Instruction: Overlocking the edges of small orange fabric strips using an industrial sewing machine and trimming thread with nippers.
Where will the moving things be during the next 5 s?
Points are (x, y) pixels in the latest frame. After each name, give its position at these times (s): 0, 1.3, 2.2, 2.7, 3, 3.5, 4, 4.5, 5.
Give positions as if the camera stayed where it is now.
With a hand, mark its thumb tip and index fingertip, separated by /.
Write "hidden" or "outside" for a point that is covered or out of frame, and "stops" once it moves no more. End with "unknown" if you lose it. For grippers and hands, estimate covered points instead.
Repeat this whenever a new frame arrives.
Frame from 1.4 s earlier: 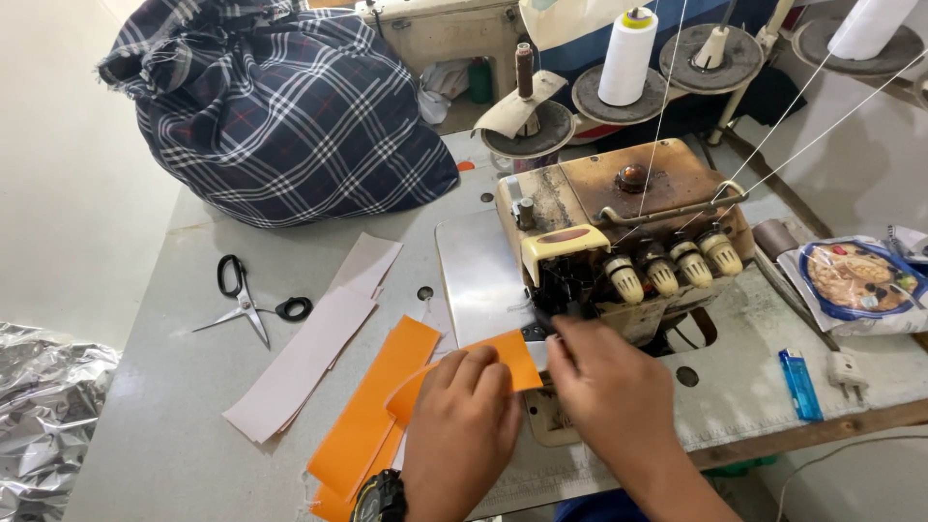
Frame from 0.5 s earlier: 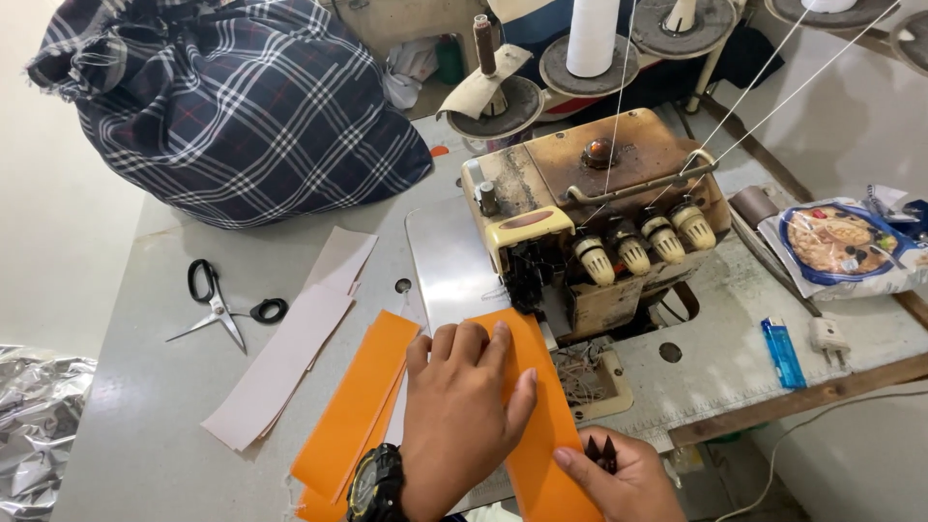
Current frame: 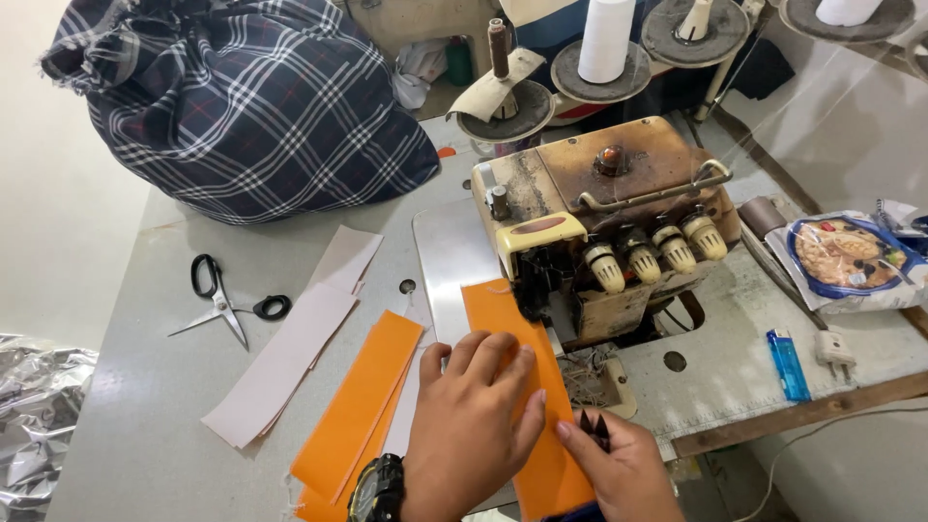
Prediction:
dark red thread nippers: (594, 431) (591, 386) (549, 341) (569, 393) (560, 416) (570, 440) (573, 452) (567, 447) (583, 423)
orange fabric strip: (525, 399) (404, 325) (200, 441) (270, 417) (304, 424) stops
orange fabric strip: hidden hidden hidden hidden (291, 331) (303, 360) (514, 428) (523, 431) (530, 430)
orange fabric strip: (280, 365) (280, 365) (280, 365) (280, 365) (256, 356) (285, 367) (509, 432) (466, 432) (340, 406)
left hand: (542, 395)/(527, 358) (514, 361)/(477, 340) (265, 377)/(257, 337) (418, 352)/(396, 321) (350, 322)/(347, 294) (267, 332)/(297, 297) (485, 359)/(498, 338) (458, 383)/(471, 401) (456, 398)/(456, 363)
right hand: (561, 425)/(568, 447) (575, 394)/(579, 354) (541, 350)/(553, 320) (546, 407)/(562, 367) (535, 432)/(549, 386) (524, 447)/(534, 386) (539, 446)/(553, 462) (538, 435)/(567, 471) (546, 417)/(538, 427)

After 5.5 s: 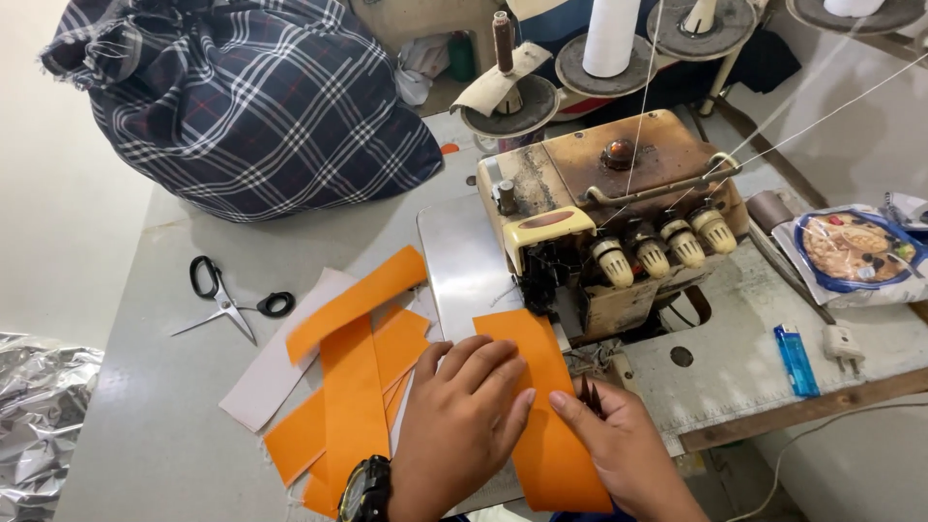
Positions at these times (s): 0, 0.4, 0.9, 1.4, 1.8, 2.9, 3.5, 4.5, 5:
dark red thread nippers: (590, 397) (601, 419) (591, 391) (590, 380) (602, 393) (570, 323) (591, 433) (578, 389) (592, 378)
orange fabric strip: (539, 409) (537, 409) (518, 353) (478, 260) (447, 298) (467, 371) (541, 409) (520, 342) (480, 252)
left hand: (533, 390)/(522, 363) (533, 388)/(522, 360) (540, 387)/(535, 370) (515, 328)/(511, 326) (501, 332)/(470, 329) (524, 399)/(493, 379) (542, 391)/(525, 349) (541, 377)/(528, 348) (511, 320)/(506, 317)
right hand: (557, 392)/(540, 399) (566, 410)/(569, 430) (559, 383)/(546, 393) (557, 376)/(551, 392) (588, 409)/(587, 380) (559, 338)/(571, 306) (569, 438)/(566, 445) (555, 394)/(536, 382) (574, 387)/(563, 399)

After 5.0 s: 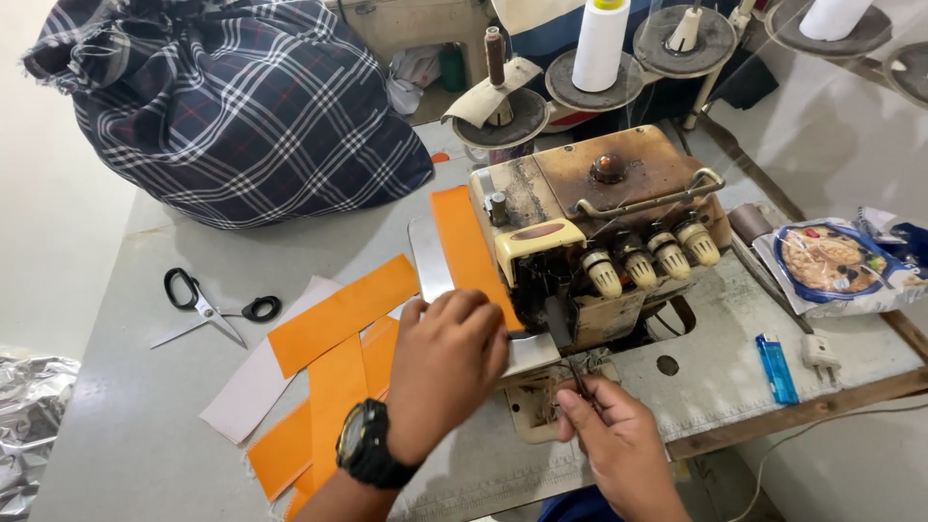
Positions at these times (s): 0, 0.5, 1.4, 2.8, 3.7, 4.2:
dark red thread nippers: (583, 387) (589, 396) (523, 332) (534, 452) (607, 494) (604, 461)
orange fabric strip: (473, 261) (429, 314) (363, 409) (335, 441) stops
orange fabric strip: (344, 315) (344, 315) (344, 315) (357, 306) (544, 449) (544, 433)
left hand: (504, 329)/(499, 326) (504, 354)/(463, 352) (386, 359)/(385, 377) (381, 308)/(364, 275) (533, 420)/(519, 386) (530, 393)/(516, 354)
right hand: (565, 396)/(554, 408) (575, 405)/(581, 358) (526, 345)/(527, 320) (510, 460)/(522, 434) (564, 475)/(572, 502) (566, 445)/(562, 465)

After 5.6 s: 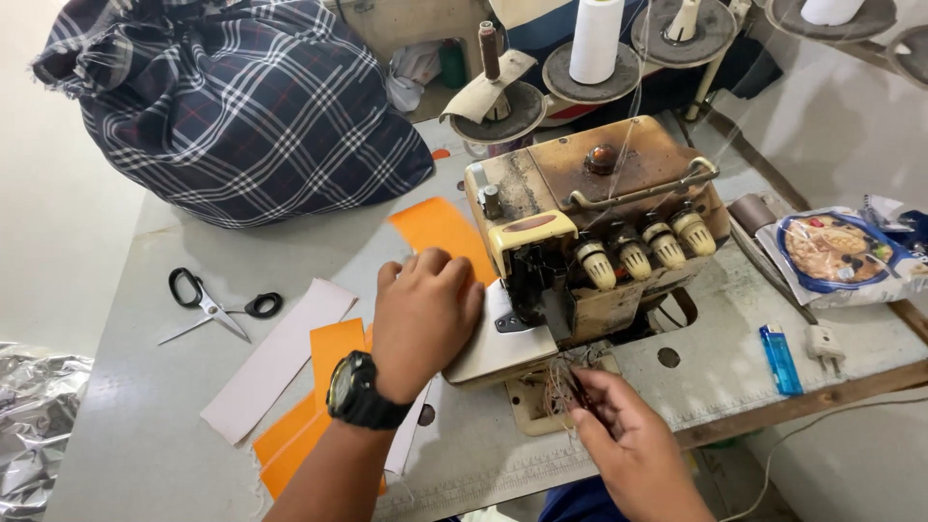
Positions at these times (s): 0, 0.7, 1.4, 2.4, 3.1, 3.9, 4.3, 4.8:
dark red thread nippers: (586, 397) (513, 325) (581, 411) (598, 429) (575, 375) (576, 375) (510, 323) (567, 380)
orange fabric strip: (444, 244) (437, 347) (486, 381) (539, 422) (484, 286) (451, 345) (449, 364) (448, 368)
left hand: (476, 282)/(464, 285) (472, 376)/(459, 374) (528, 387)/(497, 368) (531, 379)/(511, 343) (521, 360)/(513, 359) (508, 369)/(462, 362) (465, 382)/(453, 380) (490, 386)/(458, 369)
right hand: (573, 413)/(566, 374) (526, 346)/(522, 314) (544, 411)/(539, 386) (560, 429)/(551, 432) (543, 372)/(536, 397) (567, 393)/(572, 351) (522, 344)/(525, 320) (565, 397)/(563, 361)

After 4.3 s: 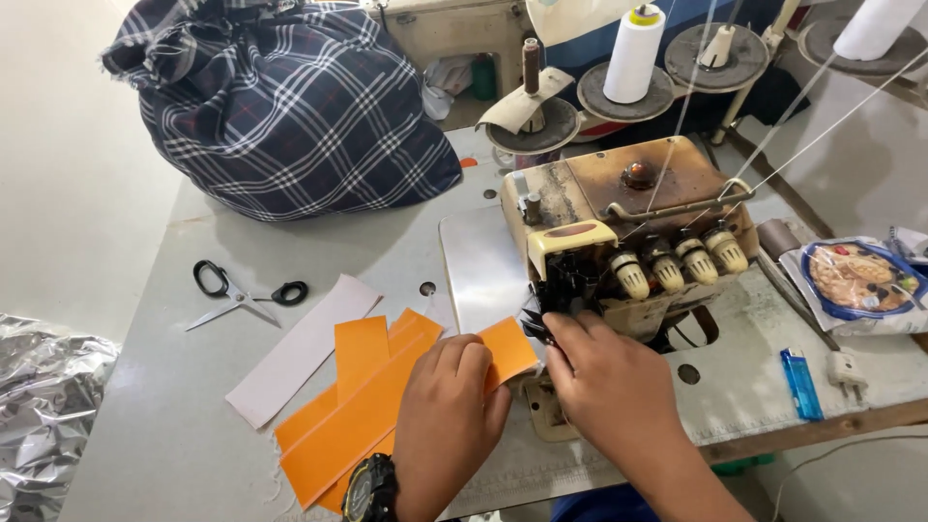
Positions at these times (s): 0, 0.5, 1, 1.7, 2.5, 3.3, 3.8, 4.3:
dark red thread nippers: (539, 328) (593, 386) (571, 375) (601, 388) (446, 452) (612, 485) (604, 445) (608, 433)
orange fabric strip: (478, 362) (477, 367) (477, 370) (278, 422) (361, 412) stops
orange fabric strip: (362, 357) (362, 357) (362, 357) (362, 357) (366, 347) (549, 439) (560, 434) (556, 421)
left hand: (494, 381)/(483, 378) (517, 387)/(488, 368) (512, 386)/(489, 366) (349, 379)/(348, 344) (373, 341)/(345, 342) (535, 367)/(522, 376) (558, 384)/(543, 373) (562, 394)/(554, 363)
right hand: (550, 348)/(554, 325) (591, 402)/(590, 367) (574, 391)/(572, 360) (588, 398)/(602, 365) (441, 468)/(440, 427) (566, 464)/(565, 479) (569, 430)/(579, 457) (572, 418)/(577, 444)

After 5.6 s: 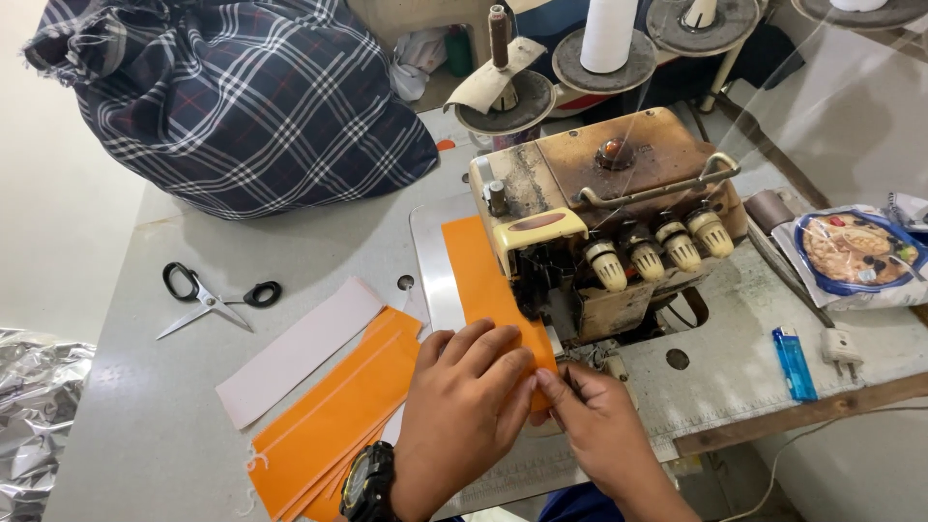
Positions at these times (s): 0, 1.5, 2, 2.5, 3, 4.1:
dark red thread nippers: (568, 380) (510, 333) (572, 431) (607, 444) (606, 449) (591, 394)
orange fabric strip: (493, 312) (462, 373) (507, 393) (543, 435) (544, 432) (512, 354)
left hand: (535, 373)/(527, 363) (486, 384)/(485, 350) (542, 409)/(509, 352) (541, 402)/(522, 354) (551, 414)/(533, 366) (544, 390)/(529, 347)
right hand: (540, 377)/(525, 387) (526, 347)/(531, 356) (529, 431)/(529, 414) (559, 443)/(553, 450) (562, 441)/(551, 448) (555, 385)/(537, 394)

